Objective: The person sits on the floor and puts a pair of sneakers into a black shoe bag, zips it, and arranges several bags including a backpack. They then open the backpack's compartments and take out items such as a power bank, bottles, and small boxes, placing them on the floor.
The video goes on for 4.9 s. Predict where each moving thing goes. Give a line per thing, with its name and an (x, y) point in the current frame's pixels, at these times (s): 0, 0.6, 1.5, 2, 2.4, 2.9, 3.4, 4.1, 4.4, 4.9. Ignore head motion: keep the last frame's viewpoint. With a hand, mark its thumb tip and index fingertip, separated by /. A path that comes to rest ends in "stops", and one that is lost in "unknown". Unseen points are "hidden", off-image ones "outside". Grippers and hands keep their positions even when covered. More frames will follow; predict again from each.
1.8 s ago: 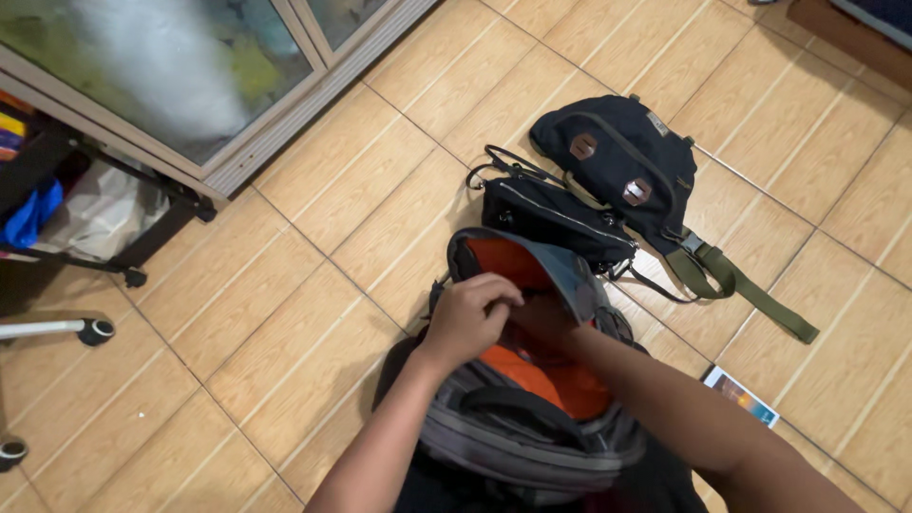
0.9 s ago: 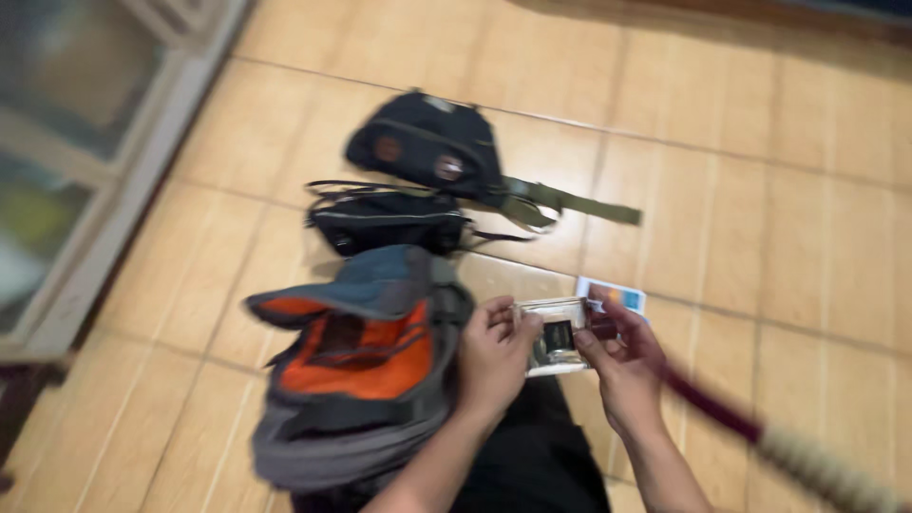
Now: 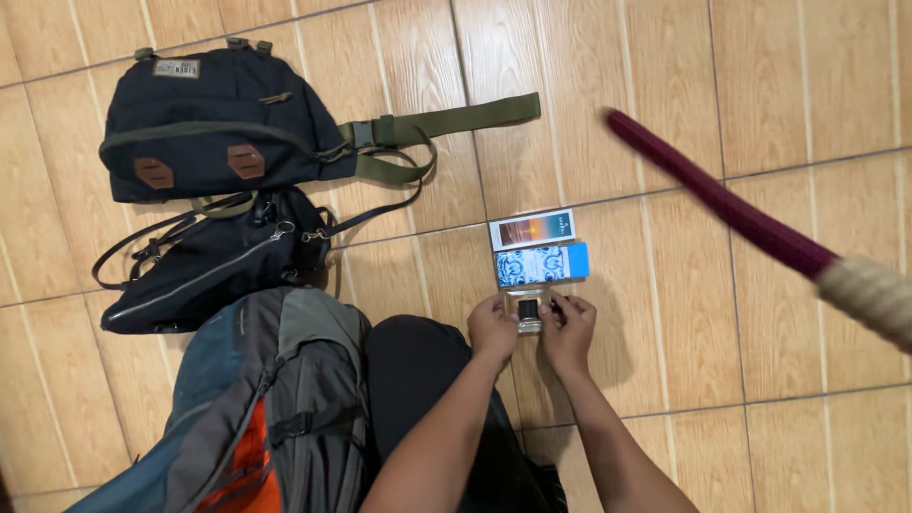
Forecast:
blue and gray backpack with orange lining: (249, 413) (249, 413) (249, 413) (227, 362) (248, 347) (192, 394) outside stops
square glass perfume bottle with black cap: (529, 311) (531, 292) (529, 288) (547, 355) (569, 434) stops
small bottle with round blue cap: hidden hidden hidden hidden hidden hidden outside (605, 483) (610, 433) (624, 366)
left hand: (511, 315)/(505, 299) (517, 294)/(495, 265) (517, 291)/(491, 262) (115, 462)/(127, 443) outside outside outside outside outside outside
right hand: (542, 306)/(550, 291) (554, 279)/(585, 249) (531, 296)/(573, 258) (351, 331)/(347, 317) (191, 405)/(172, 386) (183, 326)/(148, 295) outside (589, 504)/(621, 501) (599, 456)/(627, 447) (631, 384)/(641, 378)

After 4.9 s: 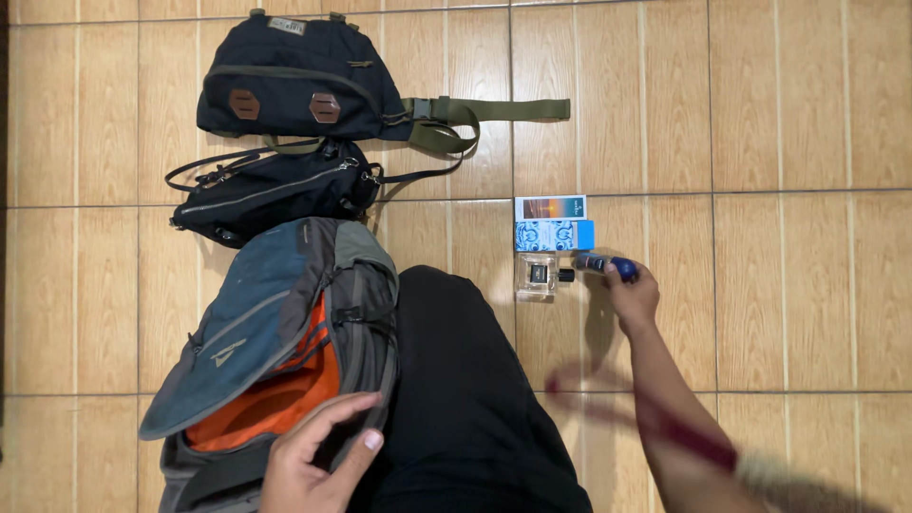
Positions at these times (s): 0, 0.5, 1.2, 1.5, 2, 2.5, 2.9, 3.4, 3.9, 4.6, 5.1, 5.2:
blue and gray backpack with orange lining: (282, 356) (282, 356) (282, 356) (282, 356) (282, 356) (178, 285) (237, 260) (269, 304) stops
small bottle with round blue cap: (604, 265) (582, 312) (584, 322) (519, 273) stops
gray-blue handheld fan: hidden hidden hidden hidden hidden hidden hidden (28, 336) (488, 398) (526, 265) (511, 294) (511, 294)
left hand: (377, 433)/(372, 400) (327, 426)/(324, 393) (257, 419)/(253, 395) (210, 408)/(205, 385) (148, 379)/(78, 336) outside outside (8, 439)/(15, 338) (451, 385)/(439, 356) (496, 284)/(487, 271) (66, 233)/(68, 222) (123, 232)/(112, 229)
right hand: (607, 264)/(617, 262) (567, 313)/(592, 306) (568, 321)/(602, 310) (600, 309)/(618, 306) (484, 234)/(487, 233) (231, 231)/(218, 222) (233, 210)/(227, 194) (134, 343)/(145, 279) (519, 399)/(552, 372) (548, 262)/(562, 245) (358, 189)/(368, 168) (363, 181)/(378, 149)

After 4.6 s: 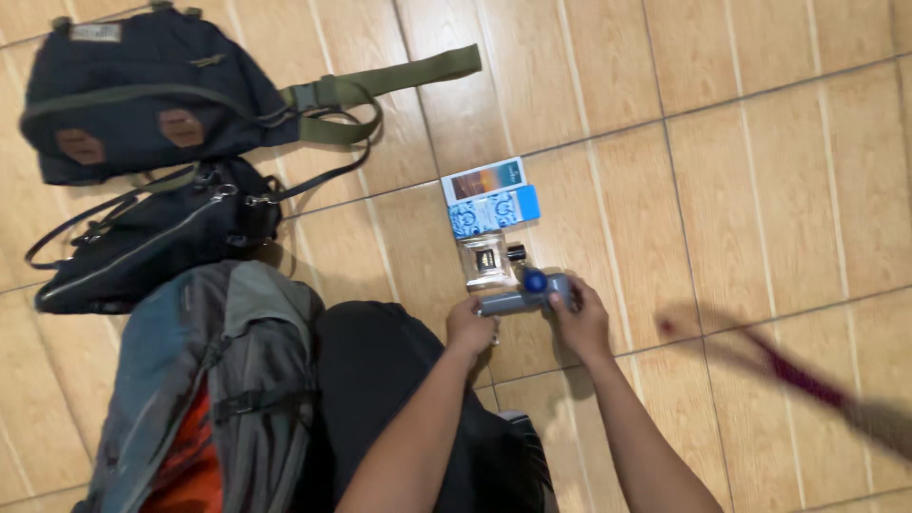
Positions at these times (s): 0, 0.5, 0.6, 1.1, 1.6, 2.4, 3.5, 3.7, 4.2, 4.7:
blue and gray backpack with orange lining: (207, 399) (207, 399) (207, 399) (207, 399) (207, 399) (235, 341) (327, 256) stops
gray-blue handheld fan: (530, 299) (519, 328) stops
white power bank: hidden hidden hidden hidden hidden hidden (411, 318) (366, 338) (416, 309) (551, 316)
left hand: (496, 316)/(489, 299) (35, 221)/(40, 207) (105, 214)/(94, 208) (168, 257)/(148, 238) outside/(53, 224) outside outside/(21, 487) outside/(29, 503) (178, 482)/(204, 434) (434, 416)/(434, 363)
right hand: (554, 297)/(570, 279) (362, 199)/(374, 177) (368, 189)/(388, 157) (354, 206)/(386, 172) (248, 373)/(231, 345) outside (205, 492)/(187, 450) outside outside/(277, 482) (469, 460)/(512, 457)

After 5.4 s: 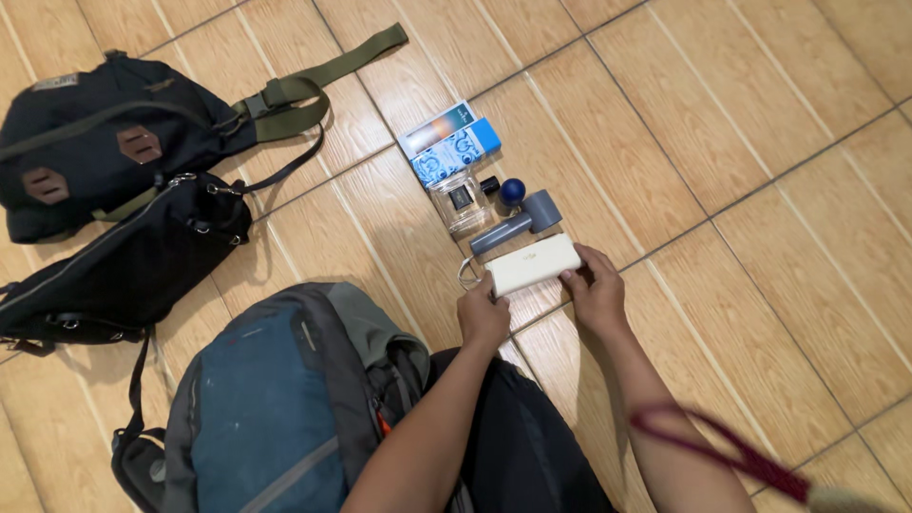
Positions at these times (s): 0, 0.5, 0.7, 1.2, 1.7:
blue and gray backpack with orange lining: (292, 413) (292, 413) outside outside outside
white power bank: (533, 265) (518, 277) stops
left hand: (504, 299)/(490, 272) (477, 324)/(466, 294) outside outside (70, 413)/(69, 419)
right hand: (564, 273)/(575, 245) (560, 296)/(581, 264) (458, 473)/(444, 432) outside outside

